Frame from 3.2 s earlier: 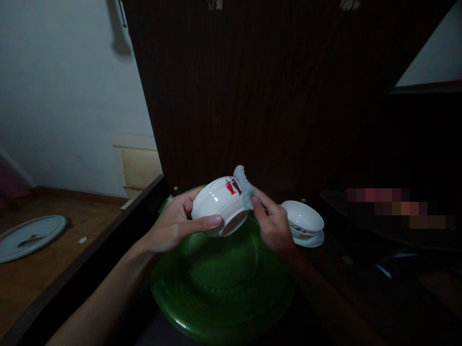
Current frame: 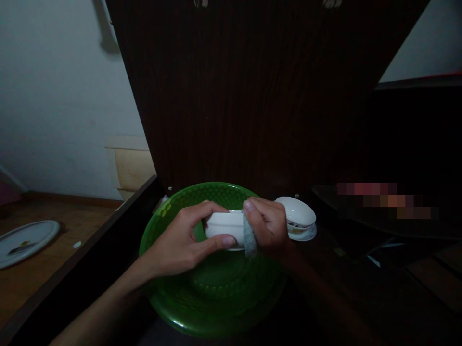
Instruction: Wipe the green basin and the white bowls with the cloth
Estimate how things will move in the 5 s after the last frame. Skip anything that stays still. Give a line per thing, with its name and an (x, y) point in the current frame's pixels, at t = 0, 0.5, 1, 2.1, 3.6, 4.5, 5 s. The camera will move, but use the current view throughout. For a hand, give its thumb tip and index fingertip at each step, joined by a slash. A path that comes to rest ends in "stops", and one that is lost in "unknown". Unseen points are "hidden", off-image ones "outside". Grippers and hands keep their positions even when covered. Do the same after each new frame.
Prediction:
light blue cloth: (249, 235) (278, 230) (242, 229) (252, 224) (240, 223) (241, 232) (258, 228)
left hand: (233, 237)/(227, 224) (204, 218)/(202, 221) (231, 233)/(222, 231) (228, 238)/(227, 229) (233, 232)/(219, 234) (234, 241)/(224, 232) (221, 226)/(207, 232)
right hand: (246, 203)/(257, 227) (277, 196)/(263, 217) (241, 203)/(247, 223) (249, 200)/(246, 210) (242, 202)/(239, 213) (241, 209)/(238, 216) (260, 205)/(246, 201)

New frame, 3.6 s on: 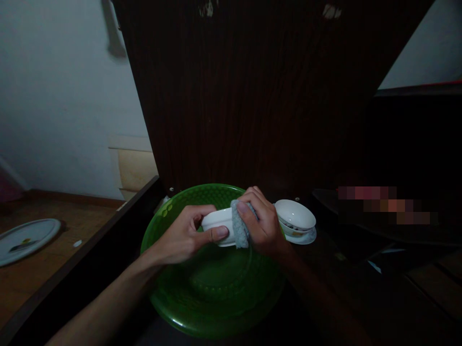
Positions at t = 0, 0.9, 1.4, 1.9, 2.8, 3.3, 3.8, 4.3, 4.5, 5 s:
white bowl with red fish pattern: (221, 225) (221, 227) (227, 226) (230, 220) (230, 222) (229, 221) (227, 224) (229, 216) (228, 214) (231, 221)
light blue cloth: (240, 225) (240, 233) (256, 229) (267, 219) (249, 223) (253, 218) (249, 221) (271, 213) (265, 210) (255, 217)
left hand: (232, 233)/(219, 235) (233, 242)/(223, 233) (221, 227)/(207, 233) (222, 224)/(209, 232) (227, 232)/(224, 223) (228, 226)/(216, 229) (228, 235)/(222, 229) (210, 218)/(213, 217) (215, 212)/(218, 211) (227, 225)/(223, 223)
right hand: (241, 204)/(238, 215) (240, 211)/(237, 217) (259, 207)/(246, 203) (263, 194)/(247, 203) (244, 197)/(253, 217) (247, 193)/(252, 213) (239, 197)/(249, 215) (262, 179)/(251, 200) (255, 184)/(245, 195) (245, 187)/(250, 207)

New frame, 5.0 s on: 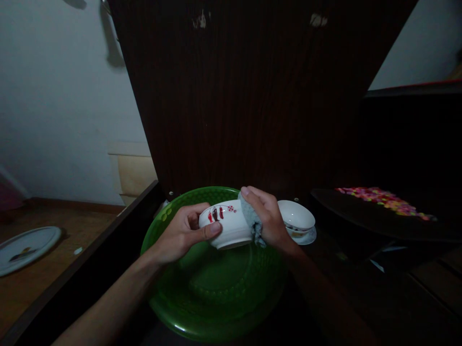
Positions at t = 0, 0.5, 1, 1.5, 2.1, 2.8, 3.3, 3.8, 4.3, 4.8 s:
white bowl with red fish pattern: (228, 223) (226, 210) (219, 205) (214, 208) (197, 196) (216, 238) (221, 230) (219, 208) (206, 192) (208, 199)
light blue cloth: (252, 218) (259, 201) (246, 187) (239, 193) (214, 207) (215, 226) (225, 203) (247, 188) (237, 198) (229, 203)
left hand: (224, 228)/(221, 226) (203, 199)/(207, 200) (196, 197)/(211, 195) (194, 197)/(204, 191) (185, 189)/(199, 179) (211, 205)/(220, 211) (231, 238)/(234, 213) (211, 209)/(215, 184) (205, 198)/(200, 171) (217, 219)/(220, 195)
right hand: (241, 189)/(248, 209) (251, 190)/(244, 190) (248, 186)/(237, 179) (241, 189)/(235, 204) (224, 222)/(214, 195) (220, 220)/(199, 201) (231, 199)/(215, 191) (248, 186)/(239, 196) (244, 200)/(233, 200) (237, 208)/(228, 185)

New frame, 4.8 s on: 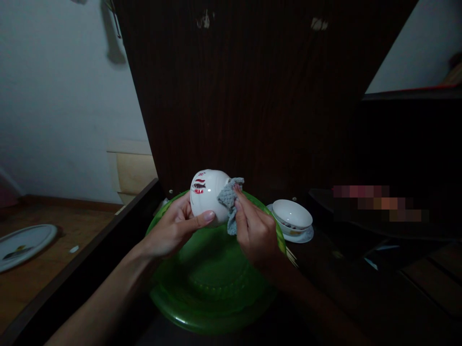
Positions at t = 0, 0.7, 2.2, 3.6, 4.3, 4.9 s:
white bowl with red fish pattern: (210, 196) (205, 195) (209, 198) (213, 203) (204, 189) (216, 221)
light blue cloth: (231, 200) (225, 203) (225, 204) (241, 188) (216, 201) (240, 194)
left hand: (220, 215)/(222, 193) (216, 224)/(215, 204) (217, 219)/(218, 188) (202, 218)/(213, 186) (204, 187)/(215, 184) (198, 209)/(220, 198)
right hand: (238, 205)/(230, 182) (236, 213)/(224, 190) (239, 216)/(223, 193) (244, 188)/(234, 181) (226, 216)/(209, 194) (239, 192)/(228, 187)

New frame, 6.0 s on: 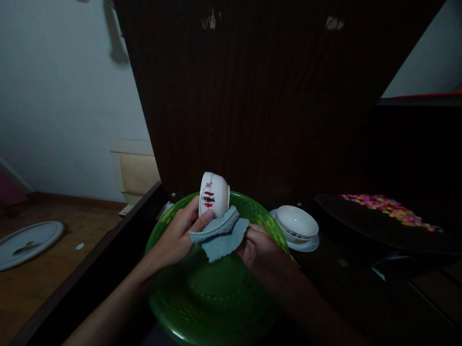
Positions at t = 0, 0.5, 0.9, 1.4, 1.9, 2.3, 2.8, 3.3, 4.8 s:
white bowl with red fish pattern: (214, 196) (207, 219) (205, 222) (202, 226) (217, 239) (216, 215) (214, 198) (210, 218) (212, 202)
light blue cloth: (220, 234) (238, 214) (206, 226) (210, 219) (225, 215) (247, 199) (221, 238) (231, 211) (222, 240)
left hand: (218, 216)/(220, 207) (209, 202)/(216, 202) (209, 201)/(217, 207) (217, 253)/(232, 216) (222, 261)/(234, 223) (201, 232)/(213, 192) (222, 216)/(214, 198) (201, 192)/(214, 201) (226, 220)/(214, 196)
right hand: (231, 222)/(223, 226) (256, 227)/(244, 200) (218, 247)/(198, 233) (225, 238)/(203, 219) (236, 219)/(218, 204) (247, 202)/(237, 194) (228, 222)/(214, 239) (243, 226)/(226, 205) (229, 223)/(211, 236)

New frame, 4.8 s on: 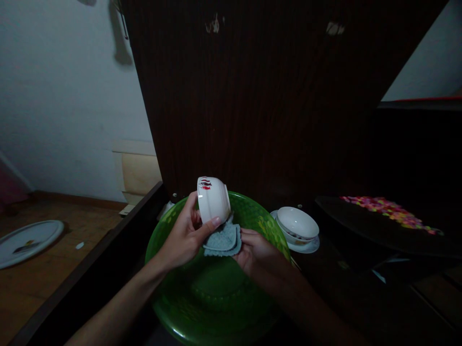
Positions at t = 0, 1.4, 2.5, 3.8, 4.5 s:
white bowl with red fish pattern: (214, 202) (220, 229) (213, 207) (200, 233) (200, 232)
light blue cloth: (223, 239) (240, 203) (241, 219) (297, 222) (322, 246)
left hand: (227, 220)/(216, 196) (221, 246)/(231, 208) (209, 233)/(216, 208) (187, 258)/(194, 257) (193, 231)/(201, 222)
right hand: (230, 223)/(212, 236) (246, 206)/(234, 198) (245, 214)/(238, 211) (306, 209)/(305, 215) (312, 223)/(318, 225)

